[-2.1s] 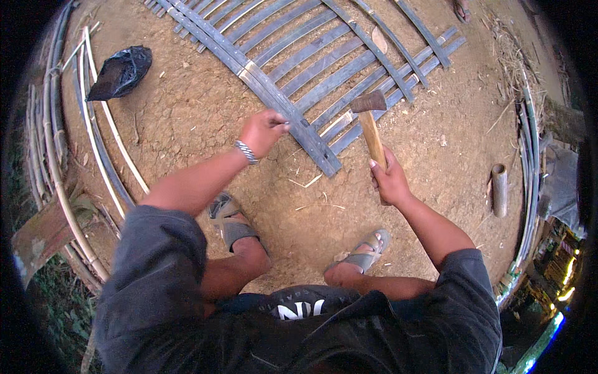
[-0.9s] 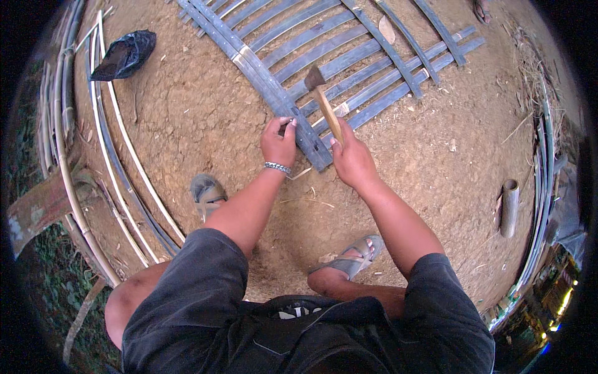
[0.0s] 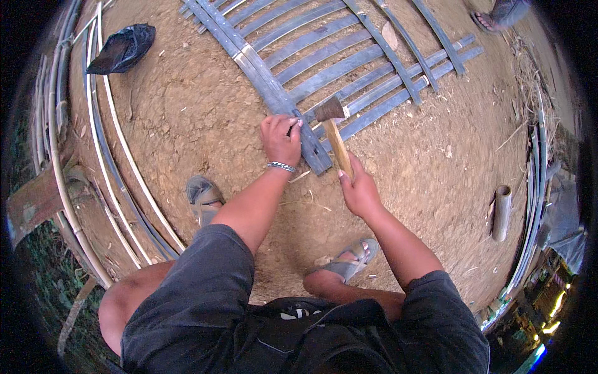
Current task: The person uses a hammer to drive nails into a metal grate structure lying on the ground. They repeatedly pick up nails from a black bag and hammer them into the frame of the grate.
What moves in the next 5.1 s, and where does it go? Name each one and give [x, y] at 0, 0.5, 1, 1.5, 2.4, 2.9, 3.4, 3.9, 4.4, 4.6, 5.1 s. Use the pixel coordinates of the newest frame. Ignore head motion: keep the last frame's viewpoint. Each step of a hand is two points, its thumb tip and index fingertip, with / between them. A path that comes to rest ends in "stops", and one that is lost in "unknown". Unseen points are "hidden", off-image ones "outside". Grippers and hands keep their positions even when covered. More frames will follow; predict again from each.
hatchet with wooden handle: [335, 136] [328, 140] [333, 139] [335, 141] [337, 138] [336, 131] [330, 145] [356, 151] [323, 148] [361, 152] [324, 147]
left hand: [299, 124]/[295, 122] [302, 126]/[299, 123] [302, 127]/[300, 124] [303, 127]/[301, 124] [297, 137]/[272, 117] [287, 108]/[268, 89] [302, 80]/[302, 60] unknown

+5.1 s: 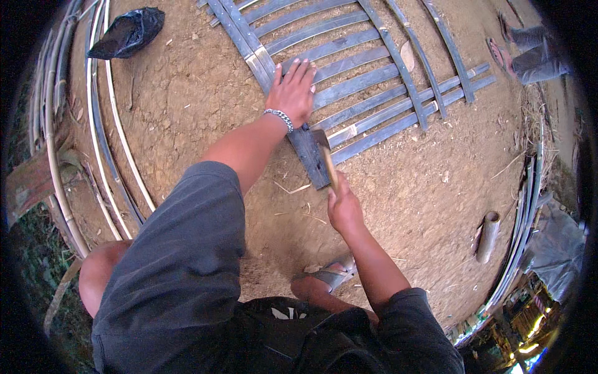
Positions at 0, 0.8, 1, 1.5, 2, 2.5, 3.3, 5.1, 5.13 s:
hatchet with wooden handle: [327, 159] [410, 193] [411, 196] [397, 190] [390, 177] [373, 186] [347, 131] [354, 167] [352, 168]
left hand: [312, 85]/[315, 64] [300, 133]/[283, 129] [299, 131]/[289, 130] [266, 101]/[259, 103] [137, 33]/[133, 36] [140, 36]/[139, 33] [247, 78]/[246, 68] [354, 216]/[351, 207] [352, 216]/[349, 208]
right hand: [334, 191]/[342, 170] [404, 224]/[415, 207] [401, 226]/[411, 211] [388, 220]/[396, 204] [377, 212]/[391, 196] [358, 223]/[372, 207] [322, 168]/[343, 147] [361, 208]/[363, 180] [360, 209]/[360, 180]

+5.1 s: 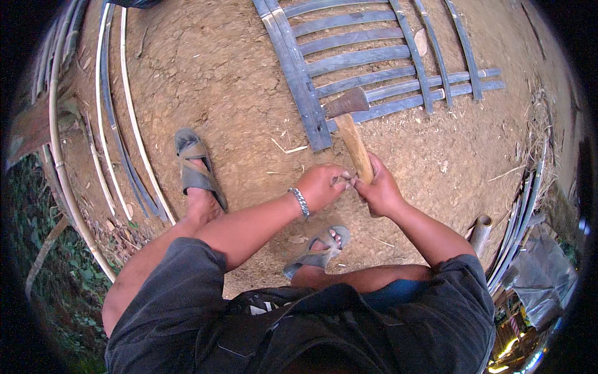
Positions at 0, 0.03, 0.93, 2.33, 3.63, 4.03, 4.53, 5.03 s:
hatchet with wooden handle: [352, 138] [350, 139] [368, 133] [327, 119] [352, 115] [373, 114] [347, 119] [345, 112]
small metal nail: [347, 179] [346, 178] [293, 102] [301, 106] hidden hidden hidden hidden
left hand: [347, 187]/[345, 178] [345, 187]/[343, 179] [298, 104]/[294, 104] [302, 106]/[299, 103] [300, 50]/[296, 39] stops
right hand: [355, 180]/[360, 152] [354, 181]/[358, 152] [360, 173]/[371, 150] [347, 149]/[345, 124] [351, 150]/[352, 121] [357, 144]/[357, 121] [356, 147]/[355, 136] [359, 139]/[358, 122]

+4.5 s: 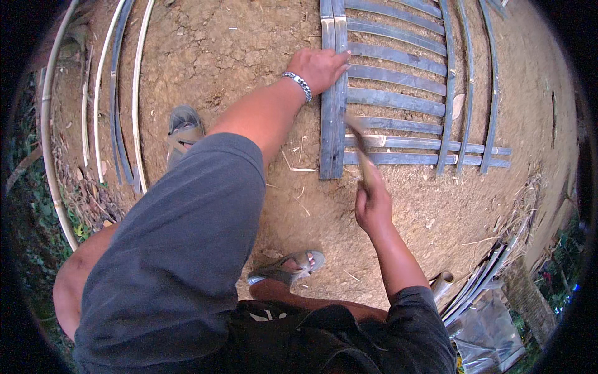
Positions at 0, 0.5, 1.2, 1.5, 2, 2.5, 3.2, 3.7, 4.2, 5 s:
hatchet with wooden handle: [363, 156] [364, 148] [397, 200] [391, 234] [385, 242] [385, 232] [406, 122] [392, 166] [366, 126] [382, 146]
left hand: [344, 67]/[345, 55] [344, 68]/[346, 56] [337, 76]/[335, 62] [341, 178]/[339, 169] [340, 169]/[337, 164] [349, 171]/[343, 168] [297, 89]/[301, 100] [319, 94]/[317, 97] [304, 92]/[324, 111] [340, 154]/[345, 155]
right hand: [362, 187]/[365, 176] [367, 180]/[373, 163] [392, 231]/[403, 213] [374, 256]/[386, 246] [364, 264]/[377, 255] [361, 255]/[375, 244] [374, 152]/[390, 137] [365, 197]/[378, 180] [334, 161]/[355, 142] [350, 152]/[364, 148]

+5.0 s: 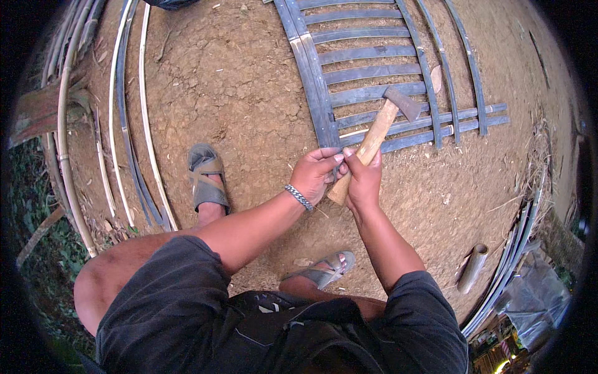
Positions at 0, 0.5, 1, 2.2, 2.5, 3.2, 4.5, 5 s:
hatchet with wooden handle: [375, 137] [365, 132] [371, 145] [347, 120] [339, 124] [344, 124] [387, 113] [405, 81]
small metal nail: [342, 155] [339, 141] [308, 100] [314, 105] [315, 106] [315, 105] hidden hidden
left hand: [340, 154]/[345, 153] [337, 136]/[340, 138] [310, 101]/[307, 99] [315, 106]/[311, 105] [314, 107]/[311, 105] [315, 108]/[311, 106] [313, 74]/[296, 70] [313, 75]/[296, 71]
right hand: [347, 149]/[360, 143] [343, 138]/[352, 134] [342, 175]/[356, 163] [352, 155]/[357, 131] [349, 157]/[351, 132] [351, 159]/[354, 133] [362, 142]/[368, 128] [372, 129]/[381, 107]

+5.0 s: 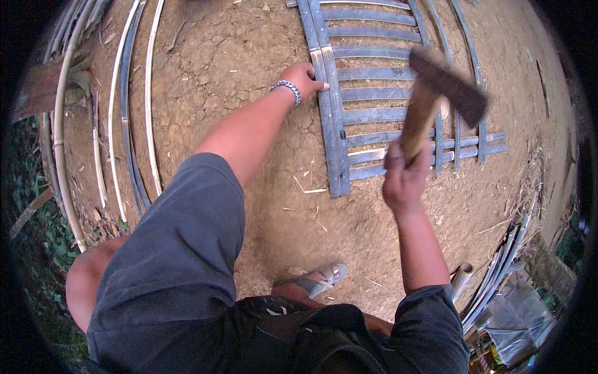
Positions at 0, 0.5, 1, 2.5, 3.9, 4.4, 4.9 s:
hatchet with wooden handle: [422, 110] [352, 140] [352, 157] [391, 168] [399, 164] [378, 158] [362, 164]
small metal nail: hidden hidden hidden hidden [366, 174] [361, 153] [330, 97]
left hand: [329, 88]/[312, 80] [330, 87]/[312, 81] [331, 88]/[311, 82] [334, 92]/[323, 93] [369, 169]/[367, 172] [362, 154]/[362, 150] [330, 99]/[327, 97]
right hand: [384, 152]/[395, 132] [368, 170]/[376, 149] [360, 191]/[366, 168] [373, 201]/[383, 190] [369, 178]/[380, 174] [366, 154]/[371, 152] [330, 188]/[346, 178]

